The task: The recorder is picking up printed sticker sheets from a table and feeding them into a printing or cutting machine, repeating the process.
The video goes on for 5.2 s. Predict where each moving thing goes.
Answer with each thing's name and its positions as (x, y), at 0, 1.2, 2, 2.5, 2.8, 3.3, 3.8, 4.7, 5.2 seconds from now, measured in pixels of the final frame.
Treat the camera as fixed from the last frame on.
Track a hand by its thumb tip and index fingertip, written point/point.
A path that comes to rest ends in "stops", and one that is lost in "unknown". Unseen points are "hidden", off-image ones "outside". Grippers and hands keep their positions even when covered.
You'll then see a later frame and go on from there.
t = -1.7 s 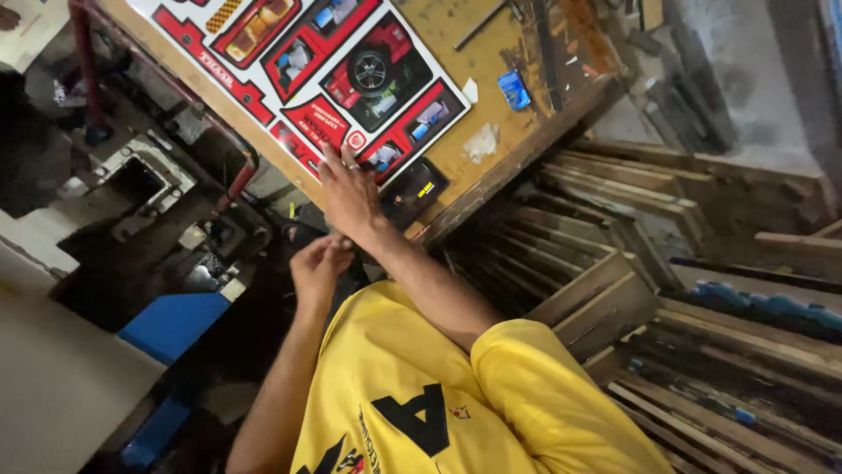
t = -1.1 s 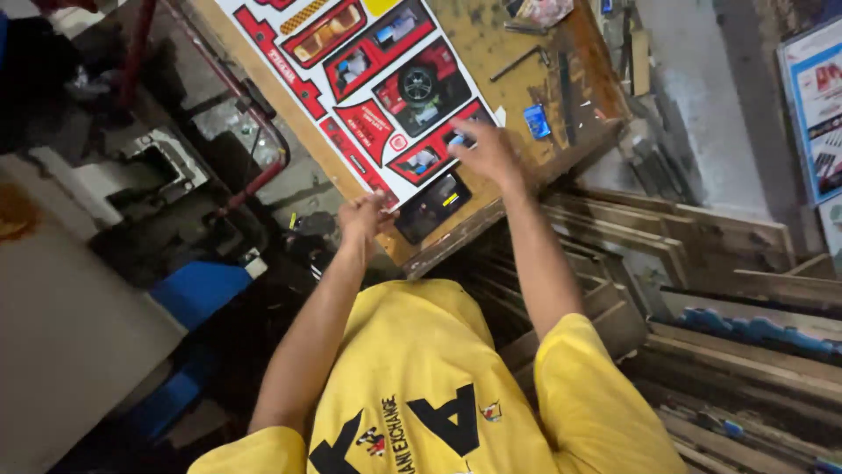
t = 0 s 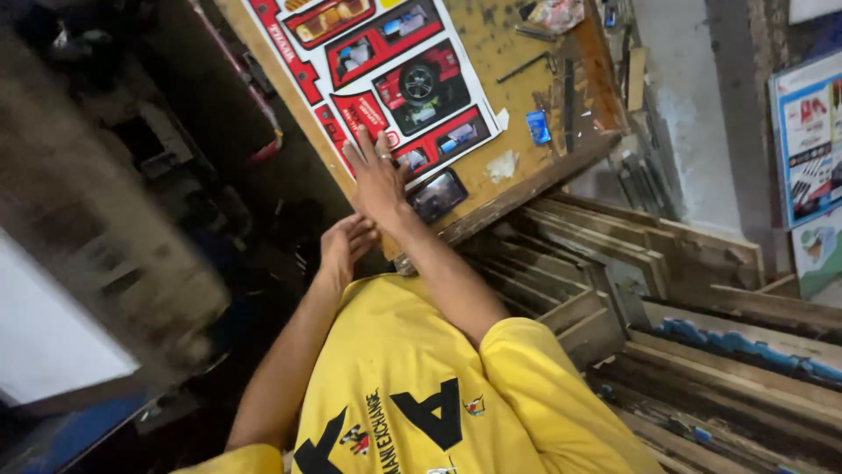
red car sticker sheet: (382, 66) (327, 98) outside outside stops
red car sticker sheet: hidden (401, 95) (401, 95) (401, 95) (401, 95) (398, 46) (327, 81) outside hidden
red car sticker sheet: hidden hidden hidden hidden hidden hidden hidden (395, 213) (440, 160)
left hand: (351, 225)/(362, 220) (311, 205)/(321, 195) (71, 239)/(80, 241) (21, 361)/(5, 350) (162, 324)/(174, 308) (359, 230)/(364, 230) (341, 181)/(341, 166) (80, 239)/(72, 251) (384, 365)/(393, 346)
right hand: (361, 185)/(349, 139) (416, 170)/(423, 140) (186, 177)/(167, 135) (280, 206)/(253, 189) (360, 190)/(366, 146) (361, 172)/(351, 147) (444, 140)/(452, 112) (231, 205)/(217, 176) unknown

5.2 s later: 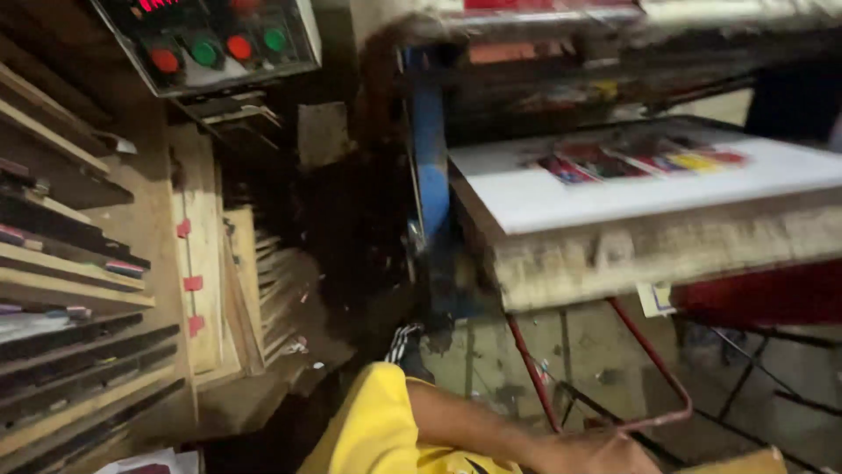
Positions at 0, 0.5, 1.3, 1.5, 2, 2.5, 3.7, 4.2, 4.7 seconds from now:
red car sticker sheet: (720, 473) outside (659, 384) (638, 254) (612, 188) hidden hidden (828, 207) hidden
red car sticker sheet: hidden hidden (679, 465) (679, 465) (679, 465) (717, 412) (713, 316) (640, 195) (594, 124)
left hand: outside outside (598, 360)/(598, 361) (539, 254)/(536, 270) (498, 188)/(481, 191) (482, 219)/(472, 230) (629, 336)/(628, 332) (530, 186)/(524, 189) (470, 140)/(480, 130)

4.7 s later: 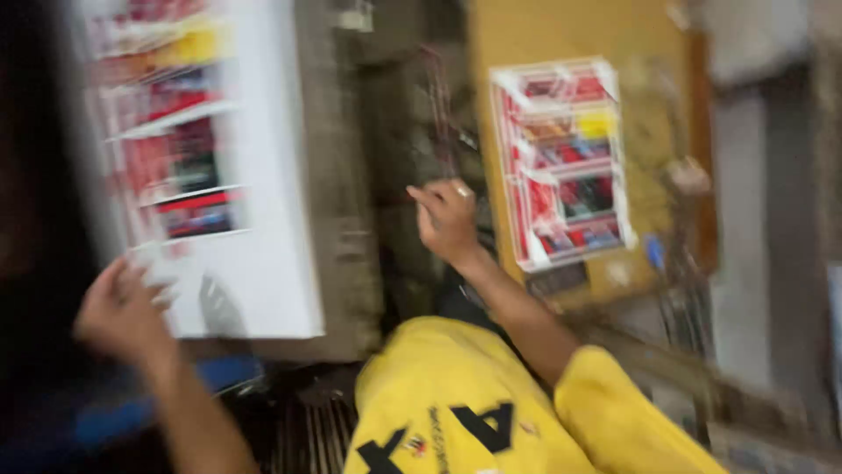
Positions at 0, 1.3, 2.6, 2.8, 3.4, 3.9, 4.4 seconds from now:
red car sticker sheet: (559, 161) (538, 108) hidden hidden hidden hidden outside
red car sticker sheet: hidden hidden (549, 130) (528, 127) (528, 116) (499, 119) (293, 136)
left hand: (143, 285)/(132, 267) (514, 195)/(509, 171) (234, 316)/(243, 314) (422, 271)/(422, 263) (464, 195)/(471, 197) (450, 196)/(453, 188) (253, 227)/(255, 231)
right hand: (424, 211)/(414, 193) (561, 191)/(565, 173) (480, 209)/(489, 179) (478, 224)/(497, 187) (555, 179)/(597, 159) (524, 204)/(516, 185) (390, 185)/(384, 153)

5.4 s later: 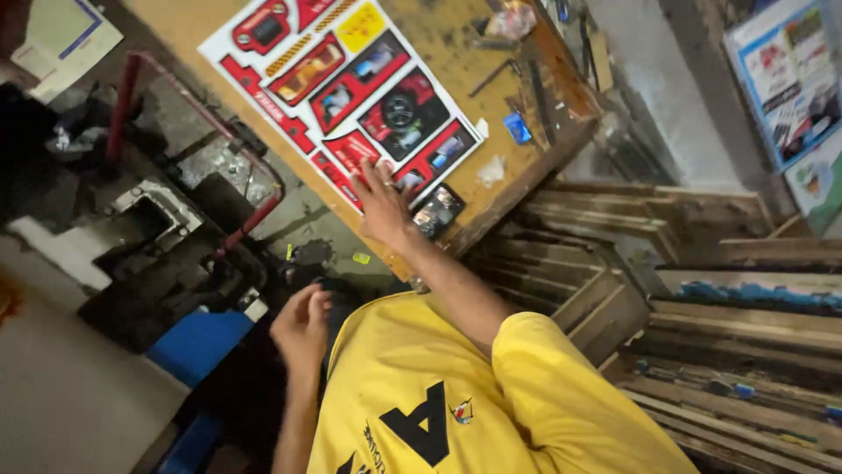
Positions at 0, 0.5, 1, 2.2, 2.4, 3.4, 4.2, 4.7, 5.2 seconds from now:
red car sticker sheet: (345, 92) (363, 88) (239, 158) outside outside outside outside hidden hidden
red car sticker sheet: hidden hidden (390, 128) (390, 128) (390, 128) (353, 178) (71, 182) hidden hidden
red car sticker sheet: hidden hidden hidden hidden hidden (409, 135) (409, 135) (409, 135) (325, 55)
left hand: (318, 298)/(314, 289) (386, 210)/(377, 203) (272, 282)/(282, 276) (143, 424)/(146, 408) (343, 295)/(339, 289) (351, 237)/(342, 217) (126, 289)/(140, 300) (152, 380)/(162, 369) (362, 233)/(363, 229)
right hand: (364, 219)/(357, 172) (374, 193)/(375, 152) (374, 196)/(357, 174) (411, 178)/(407, 148) (413, 183)/(401, 143) (414, 232)/(399, 199) (194, 220)/(163, 195) (358, 198)/(357, 159) (342, 202)/(339, 173)

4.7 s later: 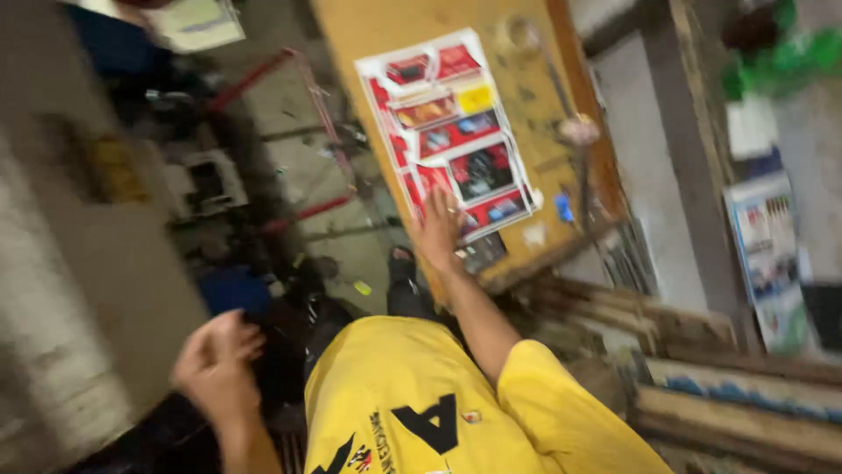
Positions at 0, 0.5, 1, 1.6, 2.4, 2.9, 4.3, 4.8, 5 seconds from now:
red car sticker sheet: (447, 138) (426, 117) (410, 129) (192, 171) hidden hidden outside hidden hidden
red car sticker sheet: hidden hidden hidden (457, 154) (457, 154) (467, 129) (144, 187) outside hidden
left hand: (228, 328)/(235, 320) (405, 256)/(405, 252) (379, 210)/(381, 207) (190, 298)/(205, 305) (130, 401)/(143, 396) (417, 263)/(419, 263) (142, 268)/(155, 275) (287, 430)/(323, 372) (445, 363)/(481, 364)
right hand: (411, 224)/(423, 193) (399, 224)/(403, 200) (460, 205)/(468, 186) (313, 232)/(303, 202) (406, 223)/(417, 189) (424, 227)/(426, 198) (288, 225)/(280, 194) (375, 242)/(367, 213) (468, 234)/(473, 210)

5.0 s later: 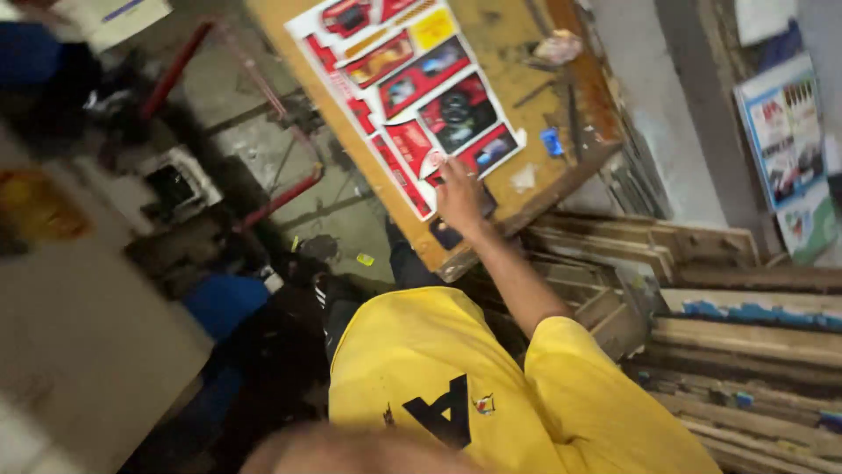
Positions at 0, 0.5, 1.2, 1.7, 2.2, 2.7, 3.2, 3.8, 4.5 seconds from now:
red car sticker sheet: (408, 86) (389, 64) (360, 67) (356, 66) (357, 74) (344, 60) (346, 57) (208, 119) outside
stack of sticker sheets: (408, 88) (391, 67) (365, 67) (363, 68) (370, 73) (399, 74) stops
left hand: (371, 366)/(424, 353) (376, 191)/(374, 189) (377, 200)/(375, 204) (373, 194)/(371, 202) (366, 203)/(361, 211) (329, 218)/(331, 220) (317, 190)/(332, 192) (233, 252)/(245, 248) (89, 289)/(92, 301)
right hand: (438, 182)/(441, 154) (479, 126)/(491, 105) (452, 106)/(463, 80) (459, 114)/(473, 98) (449, 133)/(465, 112) (327, 187)/(320, 138) (329, 179)/(326, 137) (366, 163)/(342, 148) (256, 180)/(208, 157)

